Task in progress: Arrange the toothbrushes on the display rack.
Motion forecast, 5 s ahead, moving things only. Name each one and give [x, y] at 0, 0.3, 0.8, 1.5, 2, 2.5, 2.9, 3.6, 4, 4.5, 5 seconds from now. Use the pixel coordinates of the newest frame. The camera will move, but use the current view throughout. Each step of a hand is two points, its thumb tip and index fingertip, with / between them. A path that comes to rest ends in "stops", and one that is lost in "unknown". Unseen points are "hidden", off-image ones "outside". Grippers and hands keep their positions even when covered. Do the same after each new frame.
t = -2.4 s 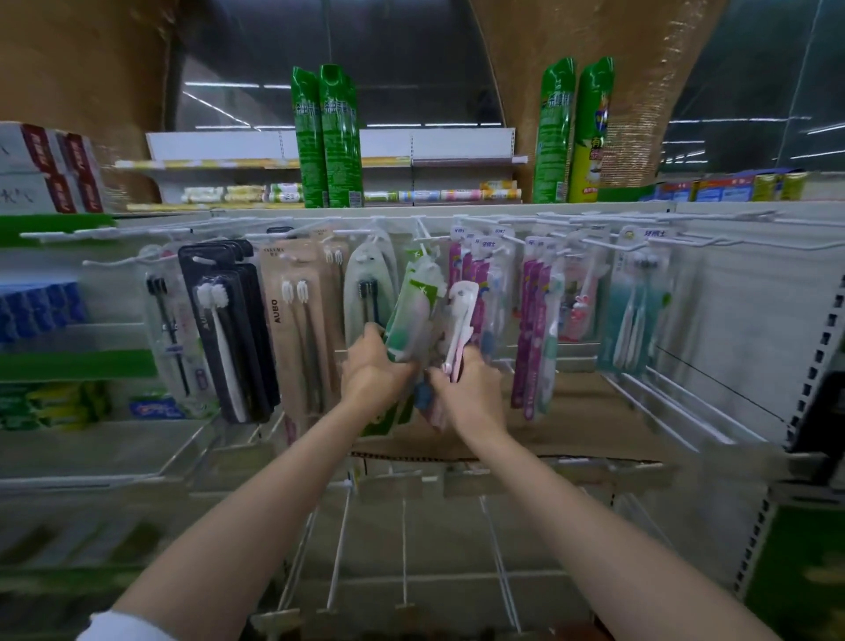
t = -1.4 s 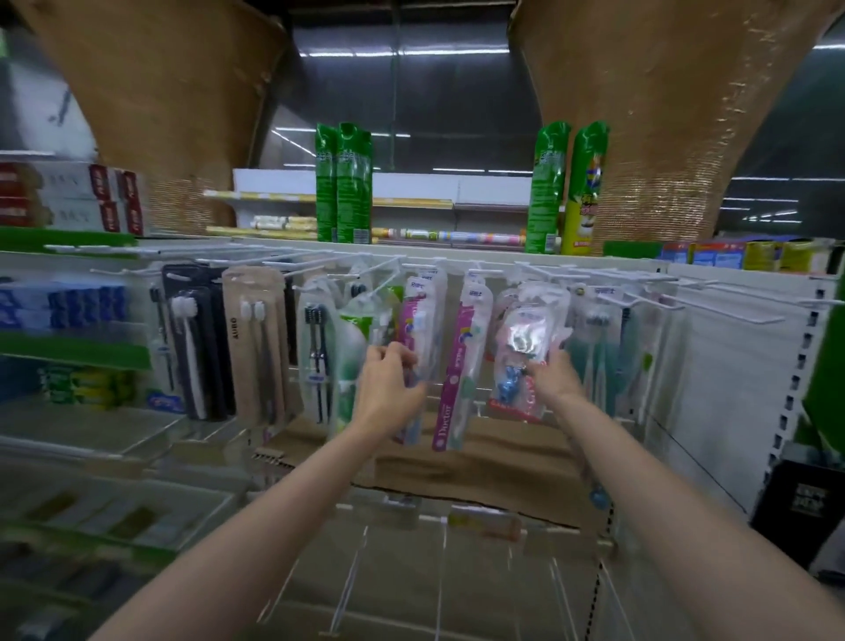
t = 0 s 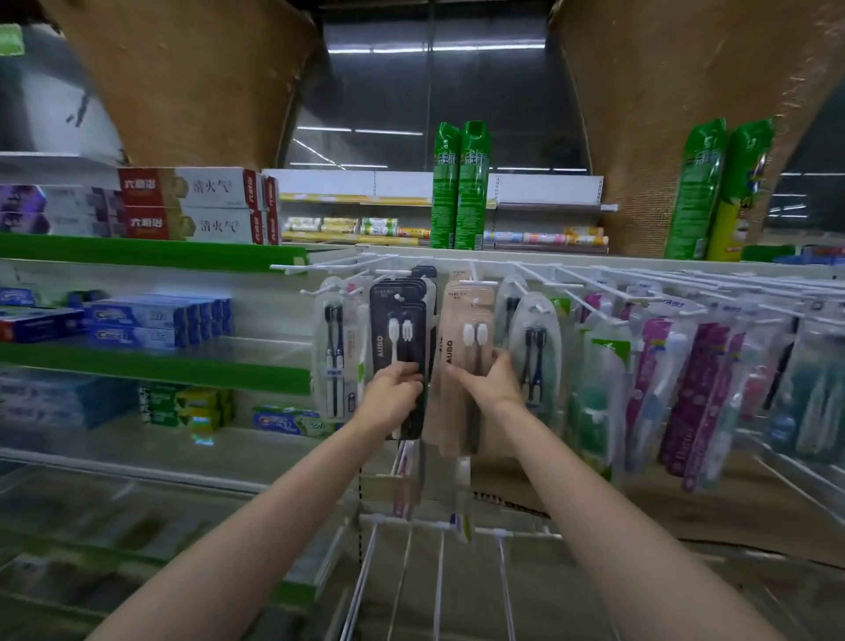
black AUBO toothbrush packs: [399, 352] [395, 353] [405, 362] [397, 371] [335, 337] [328, 335] [330, 337] [332, 340] [383, 358] [414, 372] [414, 372]
beige AUBO toothbrush packs: [463, 359] [480, 364] [465, 358] stops
pink snowman child's toothbrush pack: hidden hidden hidden hidden [389, 368] [397, 371] [398, 364] [391, 402] [440, 406] [577, 417] [755, 429]
left hand: [416, 384]/[415, 364] [408, 384]/[410, 368] [419, 365]/[385, 351] [411, 397]/[414, 385] [332, 369]/[330, 346] [326, 361]/[325, 340] [330, 369]/[329, 344] [333, 368]/[330, 346] [391, 391]/[371, 372] [553, 408]/[525, 383] [739, 422]/[718, 405]
right hand: [445, 364]/[489, 348] [462, 363]/[490, 349] [456, 371]/[490, 334] [406, 384]/[424, 346] [367, 400]/[403, 353] [391, 345]/[437, 334] [401, 342]/[428, 332] [364, 393]/[381, 390] [408, 408]/[421, 410] [586, 430]/[592, 403] [801, 436]/[813, 424]

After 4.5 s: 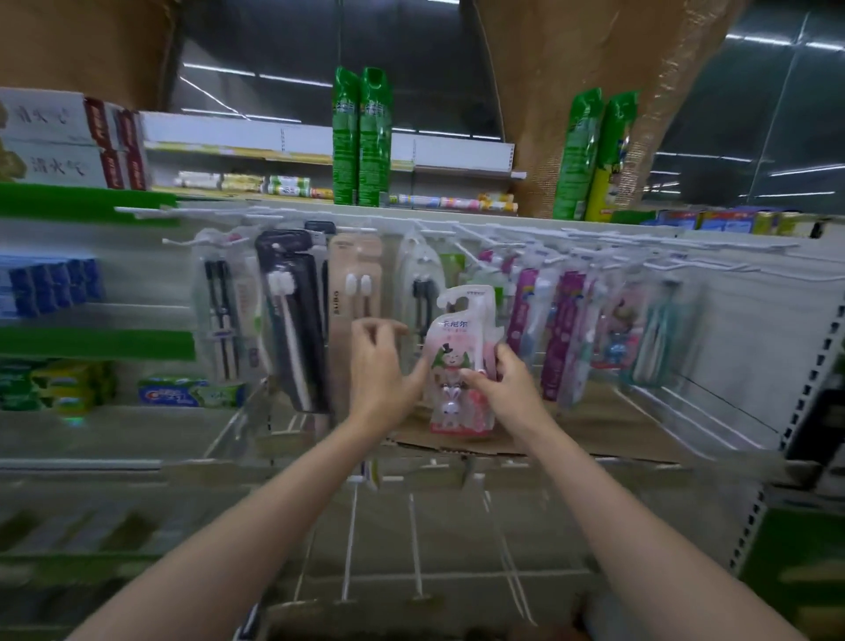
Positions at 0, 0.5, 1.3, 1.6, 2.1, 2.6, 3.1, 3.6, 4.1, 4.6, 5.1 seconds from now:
black AUBO toothbrush packs: [293, 324] [293, 324] [293, 324] [293, 324] [289, 321] [267, 307] [272, 312] [204, 293] [213, 299] [212, 297] [206, 292]
pink snowman child's toothbrush pack: [461, 362] [620, 363] [626, 323] stops
teal twin toothbrush pack: hidden hidden hidden hidden hidden hidden hidden [277, 301] [283, 335] [271, 327] [273, 322]
left hand: [429, 350]/[405, 329] [579, 352]/[565, 339] [518, 320]/[518, 317] [397, 317]/[396, 313] [282, 314]/[235, 290] [284, 335]/[280, 311] [277, 341]/[267, 315] [202, 313]/[191, 287] [213, 322]/[201, 297] [207, 314]/[205, 296] [203, 309]/[199, 288]
right hand: [459, 369]/[466, 345] [625, 361]/[635, 351] [558, 327]/[565, 336] [433, 321]/[430, 324] [314, 324]/[304, 305] [271, 343]/[283, 302] [265, 351]/[286, 302] [260, 312]/[326, 295] [305, 294]/[306, 290] [293, 283]/[305, 285] [291, 310]/[312, 280]

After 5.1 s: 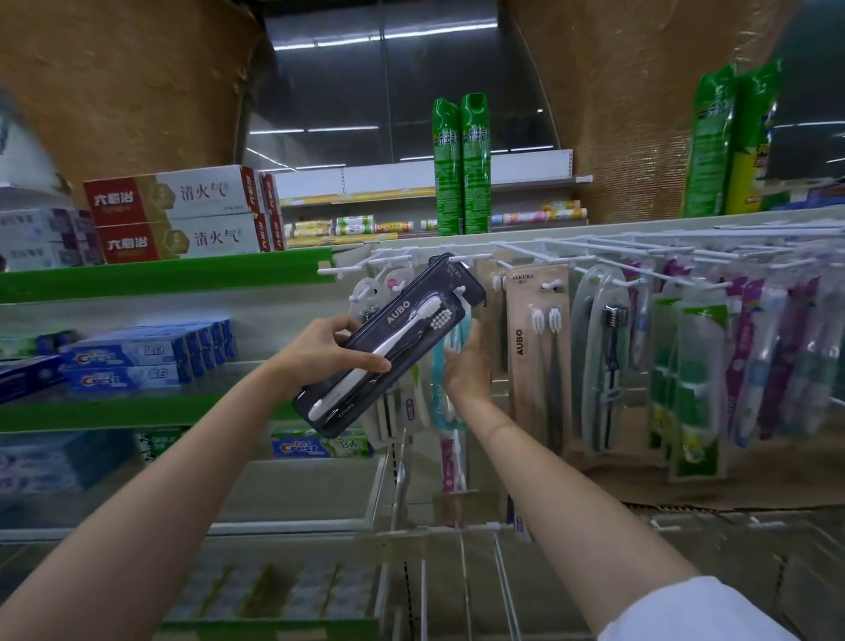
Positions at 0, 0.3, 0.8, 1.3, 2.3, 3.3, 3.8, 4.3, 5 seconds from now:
black AUBO toothbrush packs: [388, 346] [390, 347] [435, 355] [469, 354] stops
teal twin toothbrush pack: [449, 370] [447, 389] [476, 404] [573, 397] outside outside outside stops
clear oval pack of two dark toothbrushes: [367, 304] [367, 304] [367, 304] [367, 304] [367, 304] [367, 304] [367, 304] [367, 304] [385, 365]
left hand: [388, 365]/[378, 343] [388, 368]/[376, 349] [442, 379]/[408, 366] [569, 359]/[525, 347] outside outside [764, 386]/[765, 381] [572, 391]/[589, 388] [380, 357]/[338, 350]
right hand: [452, 354]/[467, 318] [452, 375]/[463, 362] [468, 416]/[477, 410] [583, 411]/[584, 387] outside outside [816, 360]/[819, 367] [622, 379]/[617, 379] [439, 386]/[412, 371]

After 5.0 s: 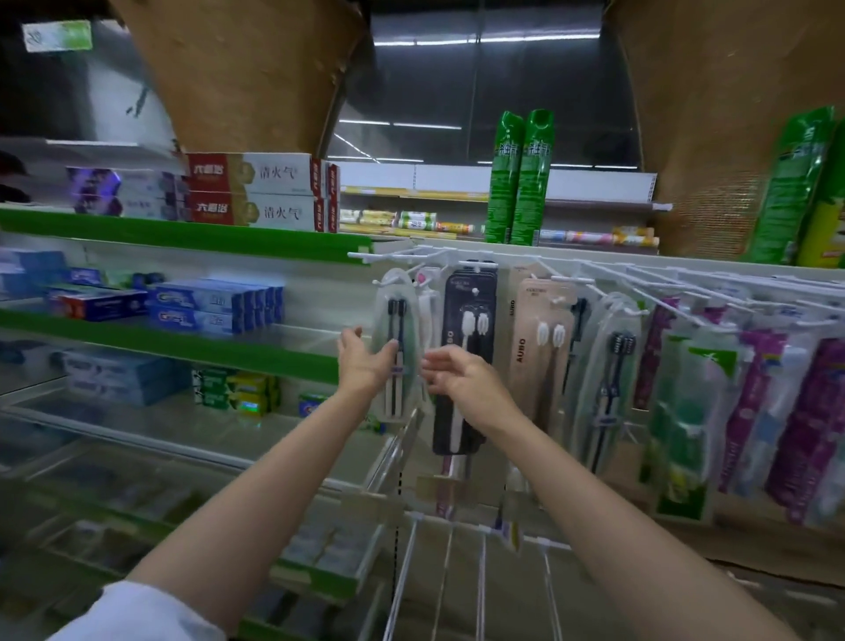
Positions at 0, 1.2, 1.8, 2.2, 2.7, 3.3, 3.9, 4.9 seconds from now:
clear oval pack of two dark toothbrushes: [395, 346] [361, 355] [483, 425] [609, 418] [595, 392] [625, 344] [623, 386] [623, 386]
white and green single toothbrush pack: [428, 324] [395, 339] [585, 439] [751, 476] [745, 447] [806, 456] outside outside
left hand: [395, 339]/[361, 327] [339, 355]/[349, 350] [472, 414]/[479, 402] [623, 393]/[627, 384] [599, 382]/[601, 371] [680, 389]/[648, 354] outside outside
right hand: [438, 374]/[419, 356] [396, 345]/[392, 337] [583, 430]/[589, 406] [727, 456]/[722, 456] [726, 429]/[727, 429] [780, 428]/[788, 420] outside outside

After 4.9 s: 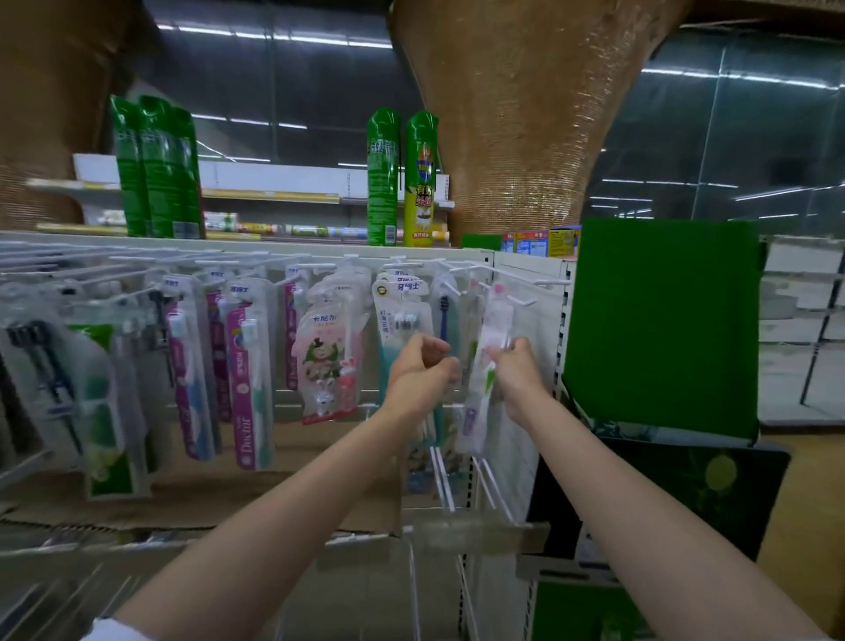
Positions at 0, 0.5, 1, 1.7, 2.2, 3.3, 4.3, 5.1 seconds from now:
black AUBO toothbrush packs: outside outside outside outside outside [30, 324] [24, 328] [24, 328]
beige AUBO toothbrush packs: outside outside outside outside outside [96, 325] [84, 326] [84, 326]
green toothbrush packs: [106, 407] [106, 407] [106, 407] [106, 407] [106, 407] [106, 407] [106, 407] [113, 391]
white and green single toothbrush pack: [486, 370] [481, 347] [492, 375] stops
bunch of clear oval twin toothbrush packs: [98, 371] [98, 371] [98, 371] [98, 371] [98, 371] [98, 371] hidden [70, 292]
left hand: [452, 359]/[450, 350] [427, 364]/[430, 364] [306, 378]/[302, 376] outside outside [26, 329]/[12, 317] outside [33, 375]/[18, 365]
right hand: [491, 346]/[494, 346] [472, 363]/[497, 346] [330, 368]/[324, 373] outside outside [72, 322]/[133, 319] outside [74, 386]/[163, 359]

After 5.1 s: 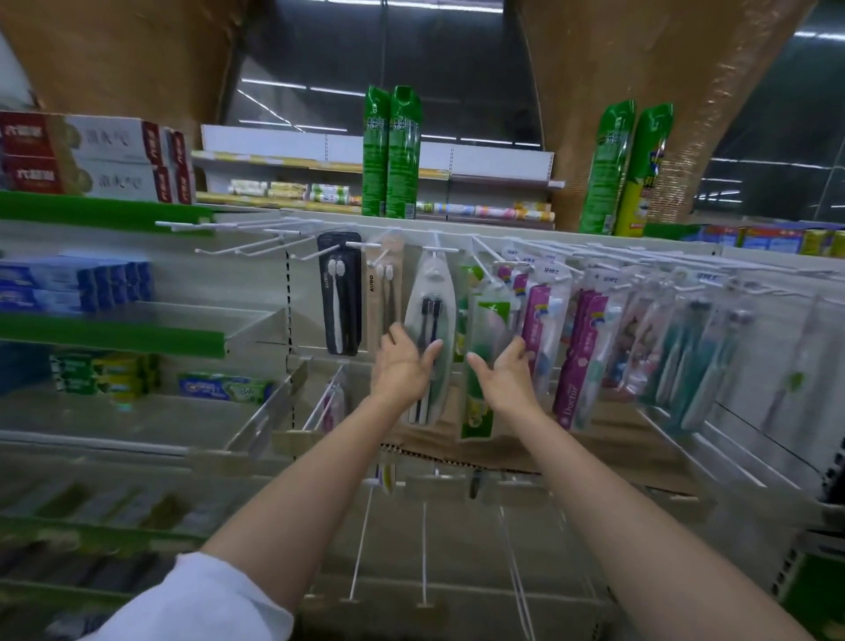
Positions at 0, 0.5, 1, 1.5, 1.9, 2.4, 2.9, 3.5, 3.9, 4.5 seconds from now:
green toothbrush packs: [486, 357] [474, 320] stops
clear oval pack of two dark toothbrushes: [429, 337] [427, 311] [429, 306] [437, 311] stops
bunch of clear oval twin toothbrush packs: [432, 271] [438, 278] [439, 278] hidden hidden hidden [441, 289] [441, 289] [441, 289] hidden
purple packs with blue toothbrushes: [543, 328] [543, 328] [543, 328] [543, 328] [543, 328] [551, 343] [521, 317] [517, 307] [522, 309] [587, 313]
purple packs with green toothbrushes: [589, 354] [589, 354] [589, 354] [589, 354] [589, 354] [597, 346] [568, 329] [551, 316] [558, 315] [622, 322]
left hand: [438, 340]/[401, 329] [432, 313]/[407, 309] [436, 307]/[413, 306] [436, 337]/[425, 316] [502, 397]/[486, 363] [554, 377]/[520, 344] [532, 329]/[507, 328] [528, 320]/[500, 316] [536, 329]/[501, 326] [610, 376]/[599, 379]
right hand: [469, 351]/[517, 333] [463, 317]/[493, 315] [465, 311]/[489, 310] [466, 339]/[495, 321] [541, 400]/[547, 384] [605, 372]/[626, 361] [564, 332]/[597, 318] [546, 321]/[577, 314] [543, 332]/[585, 327] [671, 387]/[651, 385]

